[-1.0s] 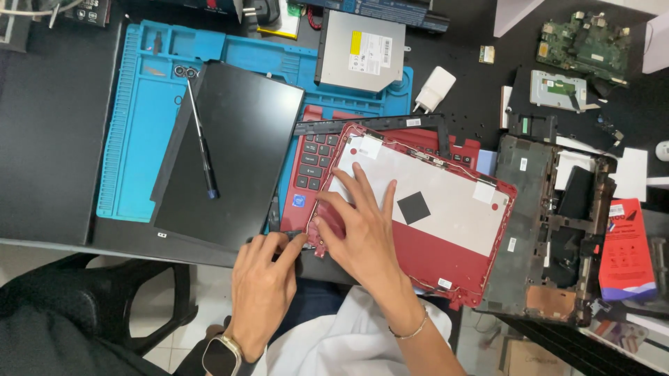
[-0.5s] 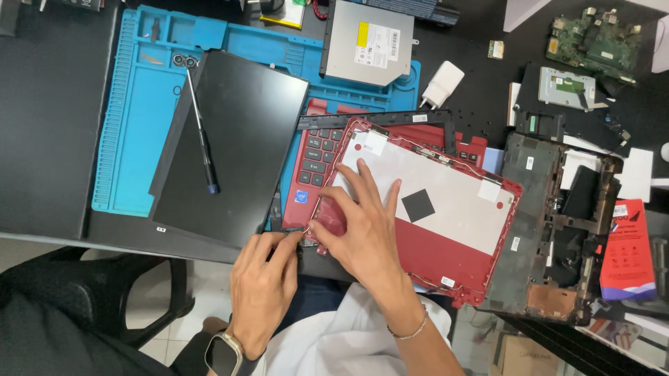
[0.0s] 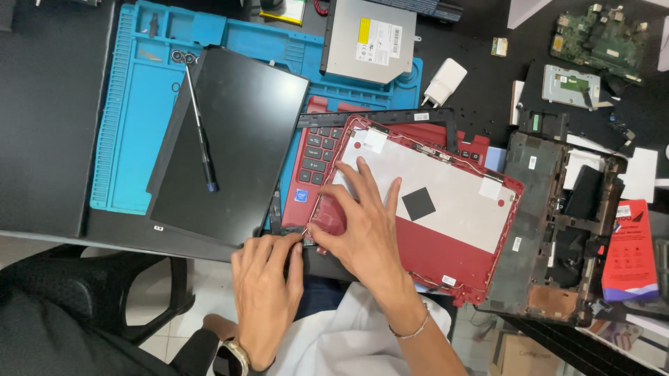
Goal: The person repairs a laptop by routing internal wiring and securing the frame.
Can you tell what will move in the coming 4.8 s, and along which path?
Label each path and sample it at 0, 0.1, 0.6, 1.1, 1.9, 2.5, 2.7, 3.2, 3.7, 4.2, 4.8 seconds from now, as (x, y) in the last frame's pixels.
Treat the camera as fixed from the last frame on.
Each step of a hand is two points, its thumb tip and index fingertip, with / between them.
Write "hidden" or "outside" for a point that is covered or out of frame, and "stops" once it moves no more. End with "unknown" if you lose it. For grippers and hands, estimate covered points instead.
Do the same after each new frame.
left hand: (300, 250)/(298, 237) (299, 249)/(296, 238) (294, 247)/(291, 236) (294, 250)/(294, 240) (302, 254)/(304, 242) (301, 253)/(303, 228) (301, 256)/(305, 229) (295, 267)/(302, 223) (306, 254)/(306, 229) (312, 254)/(307, 237) (300, 261)/(302, 241)
right hand: (311, 230)/(321, 193) (311, 230)/(321, 193) (321, 223)/(317, 193) (321, 220)/(318, 193) (312, 226)/(319, 194) (313, 224)/(318, 193) (316, 225)/(318, 193) (321, 217)/(321, 197) (321, 214)/(318, 198) (327, 213)/(315, 197) (320, 215)/(318, 197)

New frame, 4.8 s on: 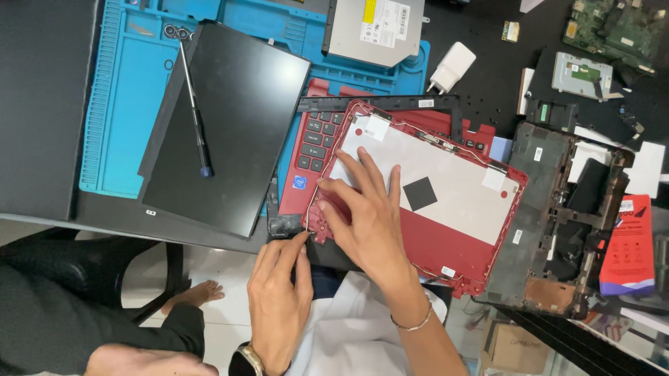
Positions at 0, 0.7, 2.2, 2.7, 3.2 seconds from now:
left hand: (301, 253)/(303, 233) (305, 250)/(309, 233) (308, 254)/(306, 238) (311, 258)/(311, 241) (312, 260)/(312, 248)
right hand: (322, 207)/(321, 188) (320, 212)/(324, 188) (349, 258)/(352, 246) (345, 254)/(350, 240) (330, 245)/(336, 232)

